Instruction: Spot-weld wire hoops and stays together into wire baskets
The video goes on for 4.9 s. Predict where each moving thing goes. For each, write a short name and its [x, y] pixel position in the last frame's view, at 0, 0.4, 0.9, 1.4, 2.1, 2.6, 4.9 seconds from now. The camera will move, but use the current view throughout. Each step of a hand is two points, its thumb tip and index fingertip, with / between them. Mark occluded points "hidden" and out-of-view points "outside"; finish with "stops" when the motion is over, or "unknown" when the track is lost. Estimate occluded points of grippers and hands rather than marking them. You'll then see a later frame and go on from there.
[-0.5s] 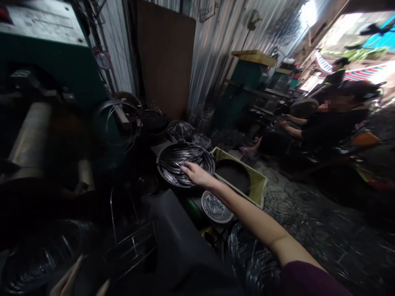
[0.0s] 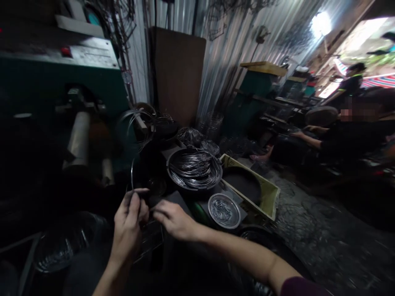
wire basket with arched handle: [145, 237] [145, 237] [145, 244] [120, 216] [115, 210] [112, 210] [145, 252]
curved wire hoop: [136, 169] [138, 198] [137, 201] [108, 182] [103, 190] [98, 196] [129, 220]
left hand: [141, 196]/[147, 193] [83, 251]/[77, 232] [125, 265]/[119, 242] [99, 234]/[87, 216] [90, 223]/[79, 205] [91, 222]/[80, 204] [124, 253]/[128, 242]
right hand: [150, 209]/[147, 214] [137, 218]/[140, 213] [131, 212]/[138, 212] [100, 192]/[110, 190] [90, 185]/[102, 182] [84, 188]/[99, 184] [123, 207]/[122, 204]

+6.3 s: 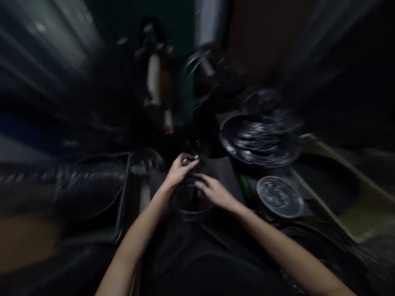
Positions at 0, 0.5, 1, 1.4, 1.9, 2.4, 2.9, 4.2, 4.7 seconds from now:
wire basket with arched handle: [194, 197] [184, 201] [188, 197] [183, 192] [186, 199] [185, 194] [174, 168] [169, 147] [170, 149]
curved wire hoop: [196, 161] [190, 167] [184, 163] [186, 162] [193, 166] [186, 164] [177, 140] [173, 131] [176, 132]
left hand: [198, 162]/[192, 161] [191, 157]/[194, 165] [176, 197]/[179, 194] [178, 156]/[178, 148] [184, 152]/[186, 149] [181, 207]/[184, 192] [171, 171]/[166, 158] [165, 147]/[153, 134] [161, 150]/[149, 136]
right hand: [196, 182]/[192, 175] [181, 196]/[186, 196] [176, 185]/[182, 185] [183, 187]/[186, 190] [186, 199]/[189, 200] [178, 188]/[183, 186] [164, 144]/[173, 143] [159, 123]/[169, 122] [169, 118]/[174, 120]

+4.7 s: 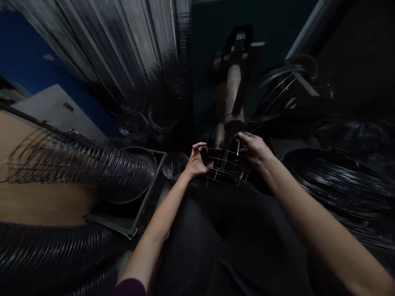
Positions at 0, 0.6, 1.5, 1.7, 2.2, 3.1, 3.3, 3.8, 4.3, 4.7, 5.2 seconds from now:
wire basket with arched handle: [225, 166] [219, 165] [219, 164] [222, 166] [211, 193] [238, 232] [248, 279] [239, 290] [236, 285] [233, 277] [237, 253]
curved wire hoop: [238, 148] [229, 148] [232, 144] [232, 143] [233, 160] [252, 178] [246, 185] [235, 194] [231, 192] [229, 183] [225, 158]
left hand: [212, 163]/[205, 144] [212, 162]/[201, 145] [209, 158]/[198, 141] [213, 165]/[202, 144] [200, 168]/[198, 150] [232, 192]/[219, 197] [220, 193]/[210, 199] [217, 199]/[213, 195] [216, 196]/[214, 191] [217, 186]/[224, 178] [219, 163]/[220, 159]
right hand: [235, 130]/[239, 135] [223, 131]/[231, 136] [223, 130]/[230, 132] [229, 121]/[237, 124] [225, 163]/[230, 167] [283, 192]/[269, 172] [281, 206]/[267, 195] [261, 212]/[249, 197] [258, 208]/[246, 192] [249, 195]/[234, 181] [241, 167]/[232, 158]

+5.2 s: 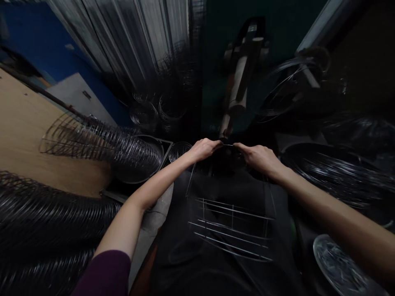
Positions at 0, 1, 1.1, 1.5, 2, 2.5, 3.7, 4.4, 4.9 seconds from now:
wire basket with arched handle: [231, 220] [229, 204] [229, 205] [224, 202] [225, 203] [231, 205] [220, 174] [212, 165] [207, 156]
curved wire hoop: [228, 144] [228, 135] [228, 135] [226, 134] [231, 136] [235, 137] [244, 159] [235, 157] [232, 151]
left hand: [222, 147]/[223, 145] [213, 137]/[217, 137] [215, 137]/[218, 137] [214, 136]/[215, 136] [216, 137]/[213, 137] [220, 138]/[217, 140] [199, 163]/[202, 167] [196, 155]/[199, 159] [190, 150]/[195, 153]
right hand: [241, 152]/[235, 145] [238, 141]/[234, 135] [237, 141]/[234, 136] [237, 140]/[234, 138] [244, 142]/[240, 149] [252, 145]/[248, 152] [329, 252]/[329, 257] [324, 256]/[337, 256] [274, 178]/[275, 181]

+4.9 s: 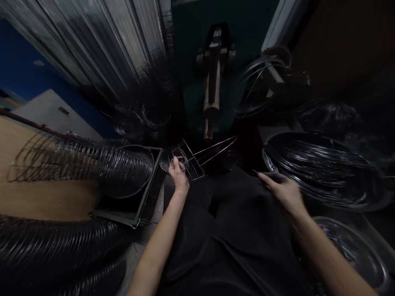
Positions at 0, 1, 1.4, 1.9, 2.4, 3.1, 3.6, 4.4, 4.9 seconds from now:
wire basket with arched handle: [193, 160] [189, 159] [188, 158] [188, 157] [185, 164] [200, 179] [197, 169] [193, 163] [190, 162]
curved wire hoop: [217, 152] [208, 150] [207, 149] [205, 142] [200, 166] [220, 155] [216, 156] [216, 157] [209, 154]
short wire stay: [256, 172] [212, 142] [213, 141] hidden hidden hidden hidden hidden hidden
short wire stay: hidden hidden hidden hidden hidden hidden hidden [233, 159] [215, 146]
left hand: [175, 156]/[182, 159] [171, 155]/[177, 159] [171, 150]/[177, 153] [170, 148]/[176, 151] [173, 159]/[180, 162] [175, 167]/[181, 172] [179, 164]/[183, 173] [174, 161]/[177, 175] [173, 158]/[175, 172]
right hand: [259, 174]/[261, 175] [211, 144]/[217, 145] [210, 140]/[216, 142] [224, 140]/[225, 147] [195, 152]/[195, 150] [220, 198]/[218, 193] [316, 240]/[320, 249] [234, 162]/[238, 163] [214, 147]/[218, 149]

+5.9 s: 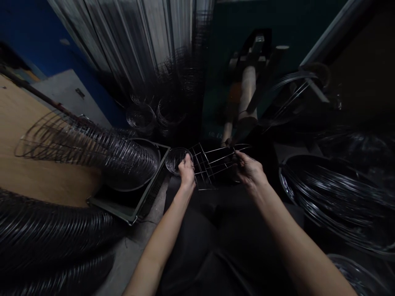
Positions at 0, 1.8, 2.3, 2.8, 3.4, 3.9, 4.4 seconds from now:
wire basket frame: hidden hidden hidden hidden hidden [184, 152] [224, 201]

